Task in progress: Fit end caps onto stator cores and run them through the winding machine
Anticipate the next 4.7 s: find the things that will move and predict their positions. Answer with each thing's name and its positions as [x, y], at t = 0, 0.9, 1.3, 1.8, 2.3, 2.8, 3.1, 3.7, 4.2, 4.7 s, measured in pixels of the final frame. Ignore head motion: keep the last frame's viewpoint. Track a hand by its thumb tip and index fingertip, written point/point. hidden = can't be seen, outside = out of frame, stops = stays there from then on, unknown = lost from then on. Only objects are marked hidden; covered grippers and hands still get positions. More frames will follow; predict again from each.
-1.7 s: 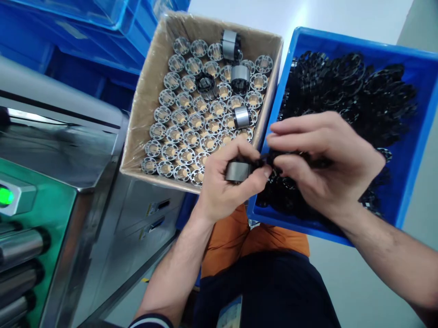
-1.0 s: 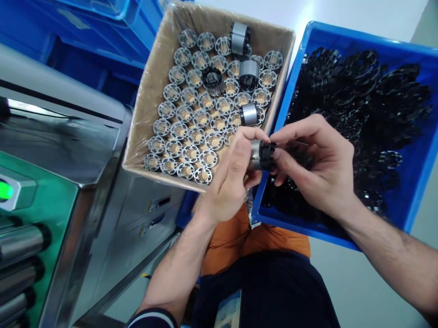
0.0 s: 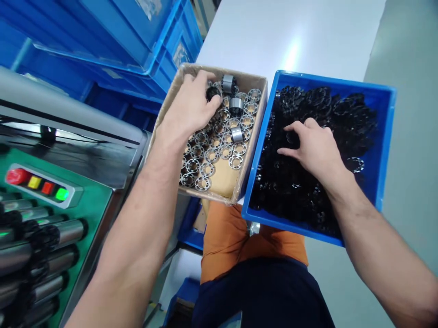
silver stator core: hidden [184, 130] [221, 162] [217, 166] [222, 162] [226, 163] [227, 164] [210, 166] [221, 157] [222, 160]
silver stator core: hidden [198, 152] [222, 177] [220, 179] [218, 181] [222, 182] [221, 181] [218, 179] [215, 176] hidden
bunch of black plastic end caps: [293, 138] [291, 139] [282, 158] [245, 157] [240, 162] [243, 163] [248, 159] [229, 155] [243, 158] [246, 161]
left hand: [221, 99]/[211, 79] [203, 149]/[196, 139] [203, 142]/[230, 149] [229, 157]/[229, 162] [211, 147]/[229, 142] [213, 150]/[234, 138] [212, 155]/[235, 146] [229, 157]/[226, 167] [201, 144]/[230, 153] [228, 158]/[234, 144]
right hand: [281, 146]/[286, 129] [284, 137]/[281, 132] [246, 159]/[282, 148] [221, 159]/[242, 152] [224, 160]/[219, 159] [228, 156]/[224, 158] [227, 155]/[232, 152] [237, 146]/[230, 137] [233, 155]/[225, 145] [232, 153]/[225, 155]

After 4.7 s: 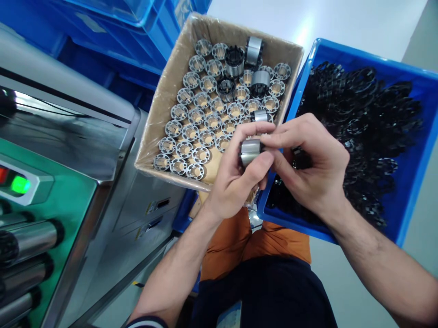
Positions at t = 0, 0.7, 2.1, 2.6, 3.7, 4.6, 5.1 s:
silver stator core: [251, 152] hidden [272, 66] stops
silver stator core: hidden hidden [247, 152] [245, 152] [245, 161] [251, 151] [252, 154]
bunch of black plastic end caps: hidden hidden [325, 110] [331, 140] [323, 147] [287, 150] [287, 156]
left hand: [269, 152]/[271, 133] [312, 57]/[284, 34] [255, 126]/[252, 137] [255, 126]/[252, 137] [246, 104]/[262, 154] [249, 129]/[265, 133] [252, 129]/[261, 129]
right hand: [271, 145]/[262, 146] [307, 139]/[309, 128] [325, 127]/[325, 99] [327, 149]/[323, 130] [302, 150]/[307, 130] [254, 166]/[258, 135] [252, 176]/[260, 151]

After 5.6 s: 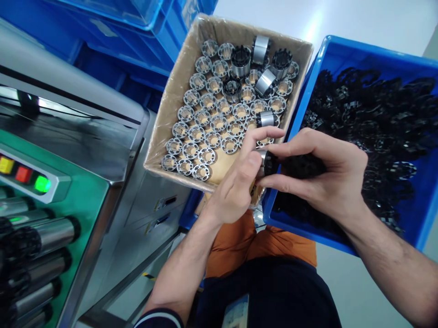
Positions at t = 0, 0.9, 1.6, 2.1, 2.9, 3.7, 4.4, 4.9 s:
silver stator core: [253, 159] [242, 164] [257, 153] [259, 161] [274, 87] [257, 75] stops
silver stator core: hidden hidden hidden hidden hidden [209, 117] [251, 149] [254, 151]
silver stator core: hidden hidden hidden hidden hidden [226, 147] [251, 173] [253, 175]
bunch of black plastic end caps: [298, 166] [288, 151] [285, 156] [285, 159] [334, 99] [313, 142] [266, 150] [264, 149]
right hand: [257, 188]/[268, 156] [278, 171]/[277, 133] [263, 175]/[271, 132] [259, 181]/[270, 141] [334, 108]/[328, 74] [295, 177]/[295, 115] [262, 170]/[267, 137] [257, 171]/[267, 139]

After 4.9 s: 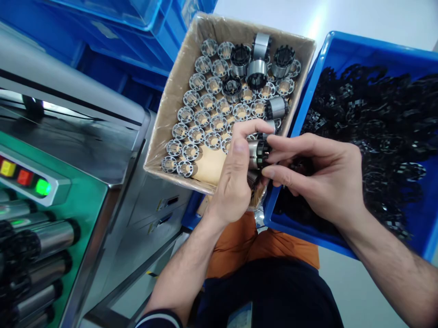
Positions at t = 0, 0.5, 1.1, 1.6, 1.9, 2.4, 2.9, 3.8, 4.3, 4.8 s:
silver stator core: [252, 179] [251, 176] [251, 173] [251, 178] [251, 178] [251, 176] [244, 177] [246, 167] [249, 151] [256, 160]
bunch of black plastic end caps: [264, 152] [328, 168] [275, 146] [265, 154] hidden hidden hidden hidden hidden hidden
bunch of black plastic end caps: hidden hidden hidden hidden hidden hidden [354, 112] [293, 172] [290, 164] [281, 169]
left hand: [245, 137]/[271, 137] [243, 129]/[261, 150] [249, 124]/[259, 134] [257, 134]/[268, 142] [270, 159]/[267, 150] [253, 138]/[270, 132] [234, 137]/[273, 146] [286, 164]/[263, 176] [251, 129]/[263, 130] unknown
right hand: [256, 174]/[266, 141] [291, 140]/[291, 123] [274, 163]/[276, 123] [263, 176]/[263, 146] [296, 149]/[298, 115] [304, 161]/[300, 134] [326, 124]/[338, 98] [275, 174]/[258, 156] [279, 158]/[276, 153] [280, 157]/[272, 160]

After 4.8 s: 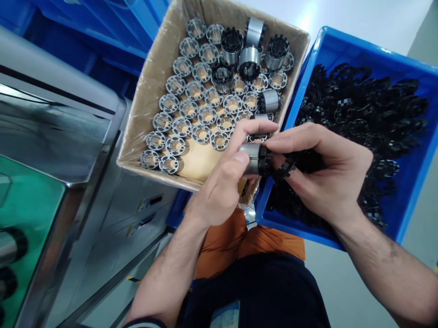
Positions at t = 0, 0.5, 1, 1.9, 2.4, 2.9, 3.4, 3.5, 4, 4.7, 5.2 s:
silver stator core: [250, 154] [258, 164] [243, 136] [253, 153] [223, 181] stops
silver stator core: hidden hidden hidden hidden [169, 149] [182, 132] [250, 134] [247, 142] [253, 155] [257, 164] [256, 157]
silver stator core: hidden hidden hidden hidden [175, 166] [184, 161] [238, 164] [242, 171] [247, 178] [249, 188] [243, 177]
bunch of black plastic end caps: [277, 164] [282, 169] [274, 158] [296, 158] [305, 141] [318, 153] [321, 154] [313, 155] [296, 164] [301, 170] [306, 161]
right hand: [276, 152]/[268, 154] [273, 158]/[264, 154] [270, 153]/[283, 152] [268, 149]/[263, 149] [276, 143]/[295, 125] [276, 176]/[298, 141] [271, 181]/[281, 132] [265, 179]/[274, 132] [256, 177]/[265, 152] [255, 188]/[264, 162] [260, 179]/[268, 122]

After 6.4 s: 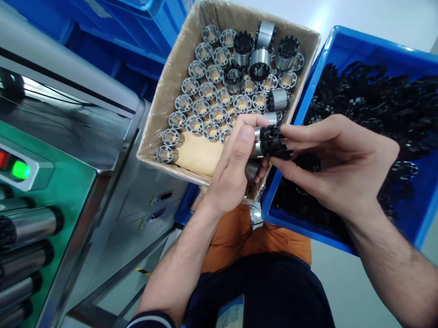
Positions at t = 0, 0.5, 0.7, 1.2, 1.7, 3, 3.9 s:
silver stator core: [256, 142] [221, 142] [202, 164] stops
silver stator core: [251, 169] [209, 163] [193, 160] [246, 143] [249, 155] [253, 152] [255, 155]
bunch of black plastic end caps: hidden hidden [321, 145] [314, 151] [332, 128] [285, 164] [281, 165]
left hand: [252, 123]/[268, 130] [259, 153]/[237, 133] [239, 161]/[220, 116] [275, 144]/[244, 132] [210, 121]/[267, 154] [236, 139]/[270, 147] [248, 120]/[275, 145]
right hand: [272, 161]/[280, 132] [339, 102]/[351, 71] [305, 156]/[305, 136] [308, 161]/[297, 151] [319, 134]/[321, 112] [263, 184]/[269, 149] [261, 179]/[263, 153]

